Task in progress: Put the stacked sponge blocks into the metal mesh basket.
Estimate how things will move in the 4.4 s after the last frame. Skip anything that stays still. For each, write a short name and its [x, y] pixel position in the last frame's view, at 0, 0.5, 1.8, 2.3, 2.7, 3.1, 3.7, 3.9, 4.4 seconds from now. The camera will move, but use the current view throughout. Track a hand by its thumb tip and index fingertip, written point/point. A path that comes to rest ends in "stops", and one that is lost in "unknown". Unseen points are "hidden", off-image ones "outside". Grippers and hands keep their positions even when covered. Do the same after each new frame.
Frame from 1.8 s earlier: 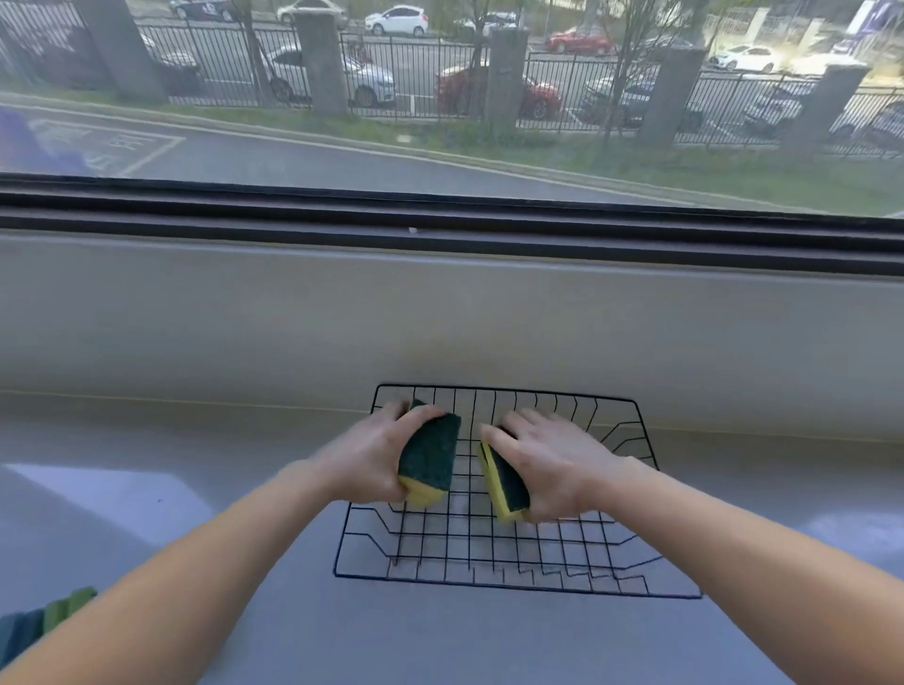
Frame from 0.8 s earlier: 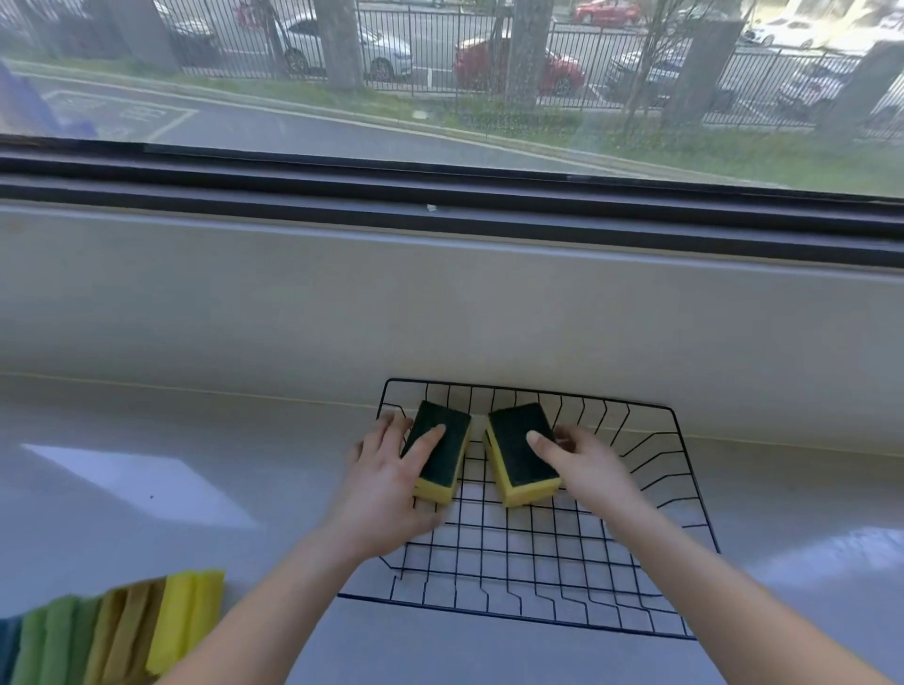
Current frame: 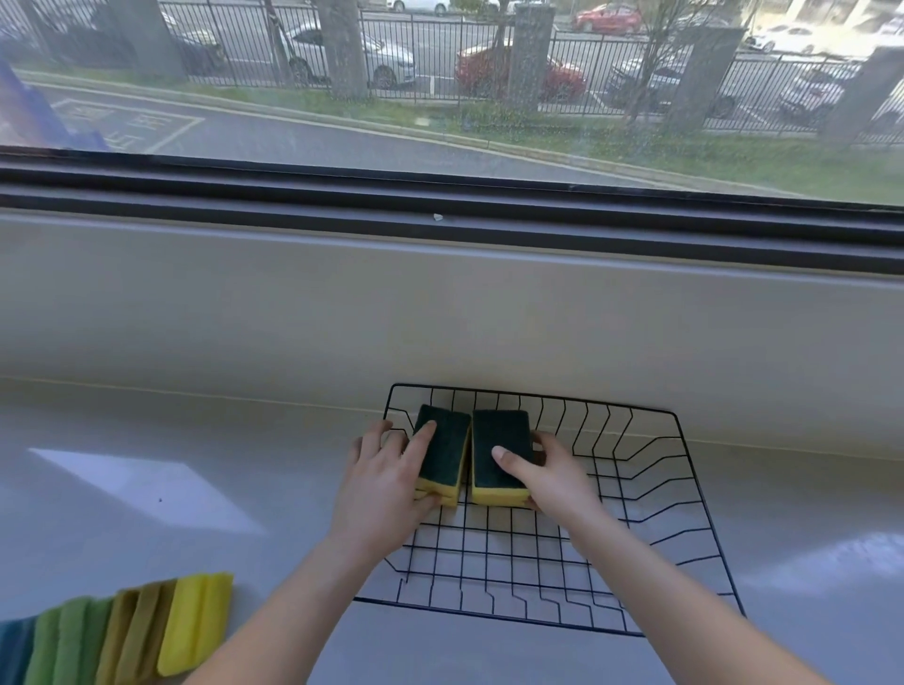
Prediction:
green and yellow sponge stack: hidden hidden outside outside outside [675, 618] [611, 481] [592, 470] [566, 468]
left hand: [439, 503]/[423, 428] [433, 497]/[431, 431] outside outside outside outside/[651, 616] [615, 511]/[588, 487] [603, 519]/[572, 485] [582, 528]/[569, 503]
right hand: [498, 446]/[523, 430] [537, 468]/[559, 440] outside outside outside [694, 638]/[689, 612] [620, 474]/[624, 472] [598, 464]/[603, 464] [585, 453]/[585, 462]

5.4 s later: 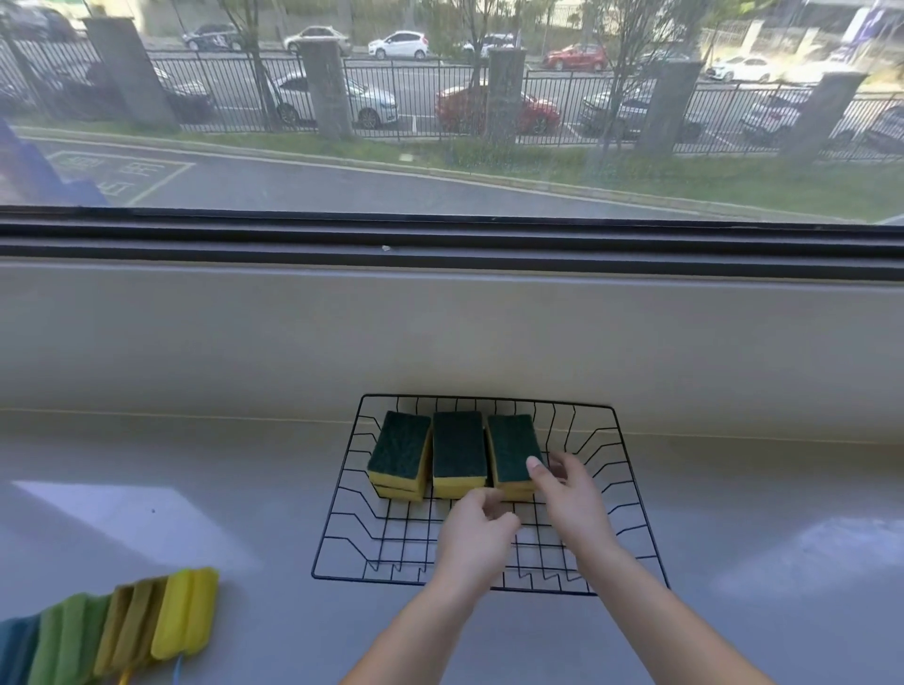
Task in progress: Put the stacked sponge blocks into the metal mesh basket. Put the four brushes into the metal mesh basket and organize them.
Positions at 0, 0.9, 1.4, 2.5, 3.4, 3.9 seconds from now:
yellow brush with blue handle: [185, 613] [185, 613] [185, 613] [185, 613] [210, 600] [246, 561]
brown brush with orange handle: [131, 624] [131, 624] [131, 624] [131, 624] [141, 619] [131, 598]
left hand: [510, 512]/[501, 484] [404, 581]/[395, 523] outside/[270, 622] outside outside outside
right hand: [533, 455]/[552, 445] [490, 555]/[502, 502] [375, 641]/[397, 558] outside outside [234, 671]/outside

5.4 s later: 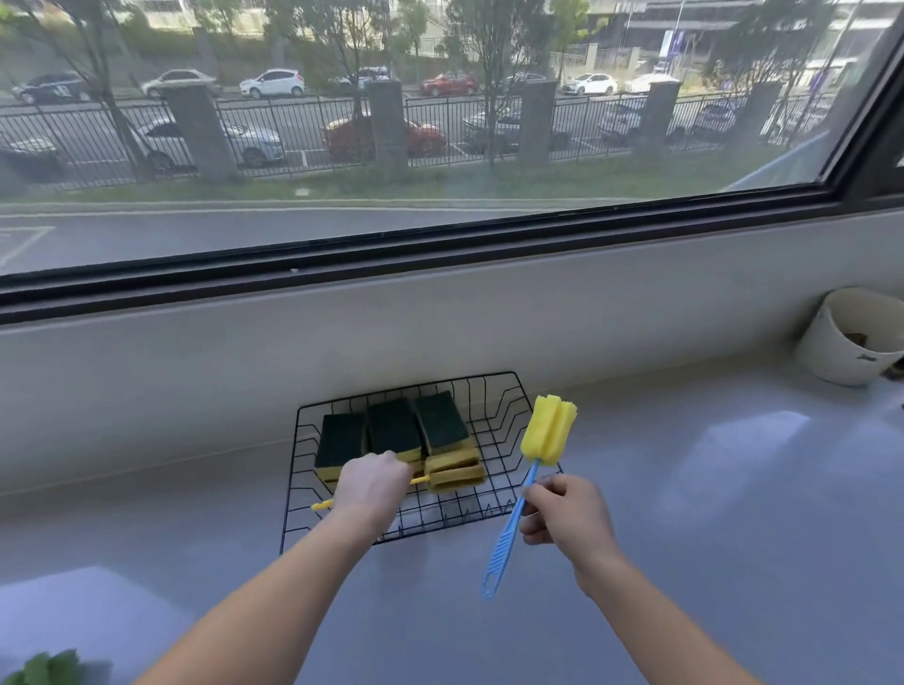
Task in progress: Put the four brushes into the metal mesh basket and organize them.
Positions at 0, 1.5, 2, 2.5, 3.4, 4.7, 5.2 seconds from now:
yellow brush with blue handle: [548, 431] [471, 485] [457, 498] [454, 500] [406, 536] stops
green brush with green handle: [47, 669] [47, 669] [47, 669] [47, 669] [47, 669] [47, 669] outside
left hand: [376, 484]/[389, 486] [378, 505]/[374, 502] [353, 520]/[361, 510] [353, 514]/[370, 506] [338, 508]/[335, 460] outside outside
right hand: [531, 496]/[523, 507] [480, 462]/[487, 459] [486, 484]/[480, 479] [485, 475]/[480, 469] [429, 473]/[428, 442] outside outside

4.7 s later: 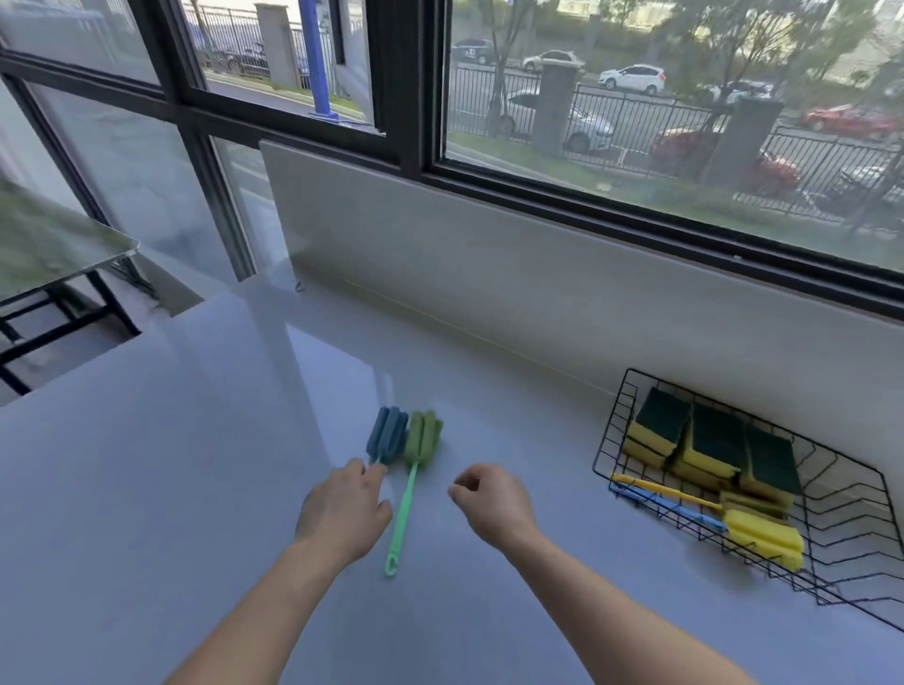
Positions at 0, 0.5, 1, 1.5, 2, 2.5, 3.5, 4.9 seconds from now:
green brush with green handle: [422, 439] [424, 440] [453, 435] [572, 428] [808, 467] outside outside [743, 529]
blue brush with light blue handle: [387, 435] [387, 433] [413, 421] [520, 403] [715, 413] [765, 494] [778, 491] [778, 491]
left hand: [384, 490]/[381, 467] [364, 495]/[352, 507] [374, 490]/[372, 501] [468, 465]/[464, 479] [640, 448]/[634, 457] [663, 451]/[672, 460] [783, 492]/[770, 492] [653, 468]/[664, 474]
right hand: [455, 487]/[455, 497] [403, 482]/[415, 500] [442, 485]/[441, 494] [556, 487]/[551, 494] [772, 517]/[764, 525] [880, 576]/[868, 580] [840, 528]/[827, 530] [805, 533]/[808, 522]

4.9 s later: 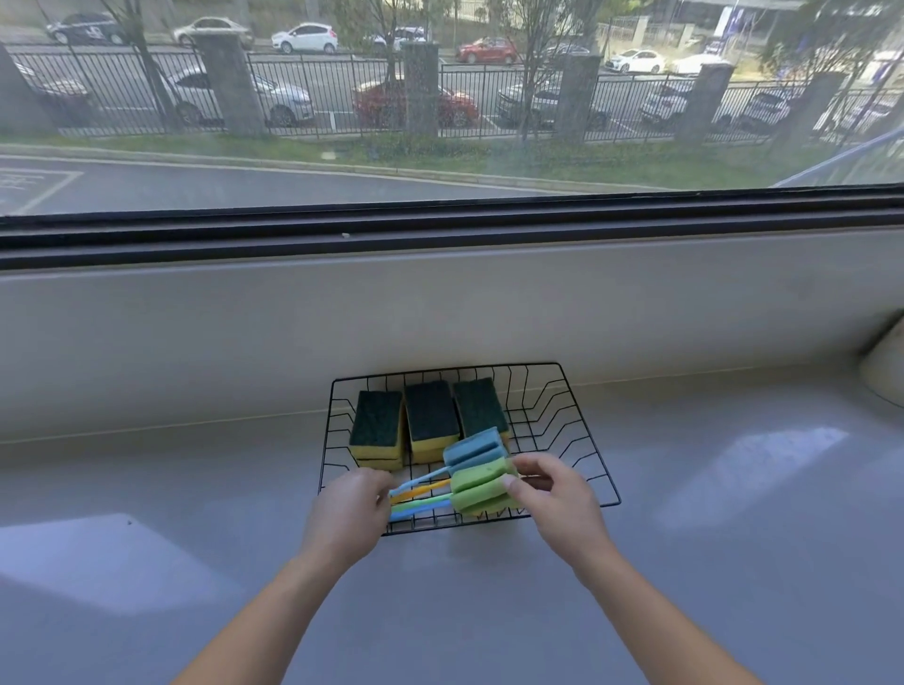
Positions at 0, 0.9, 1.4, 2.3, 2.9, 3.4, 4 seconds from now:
left hand: [380, 489]/[396, 485] [478, 500]/[445, 442] [487, 505]/[448, 443] [485, 511]/[453, 446] [482, 506]/[459, 453] [485, 514]/[462, 477] [375, 456]/[366, 421]
right hand: [508, 481]/[508, 467] [479, 429]/[484, 489] [484, 438]/[475, 475] [521, 433]/[498, 468] [514, 467]/[511, 464] [508, 480]/[501, 472] [508, 419]/[512, 413]

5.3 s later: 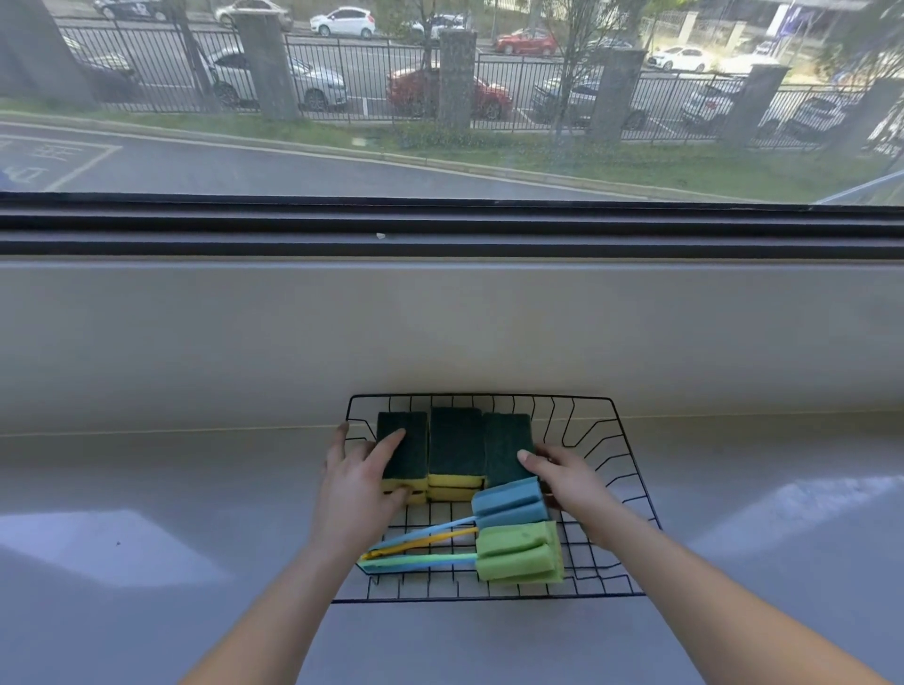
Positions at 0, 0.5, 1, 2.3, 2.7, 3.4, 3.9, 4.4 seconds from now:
green and yellow sponge stack: [508, 448] [508, 444] [508, 443] [509, 422] [505, 441] stops
left hand: [405, 489]/[395, 428] [405, 488]/[395, 428] [380, 498]/[390, 436] [385, 504]/[386, 432] [373, 497]/[353, 441] [379, 491]/[362, 444] [391, 492]/[376, 429] [390, 487]/[375, 428]
right hand: [519, 450]/[525, 445] [513, 448]/[513, 440] [512, 447]/[514, 441] [443, 488]/[438, 402] [505, 419]/[523, 386] [508, 436]/[507, 438] stops

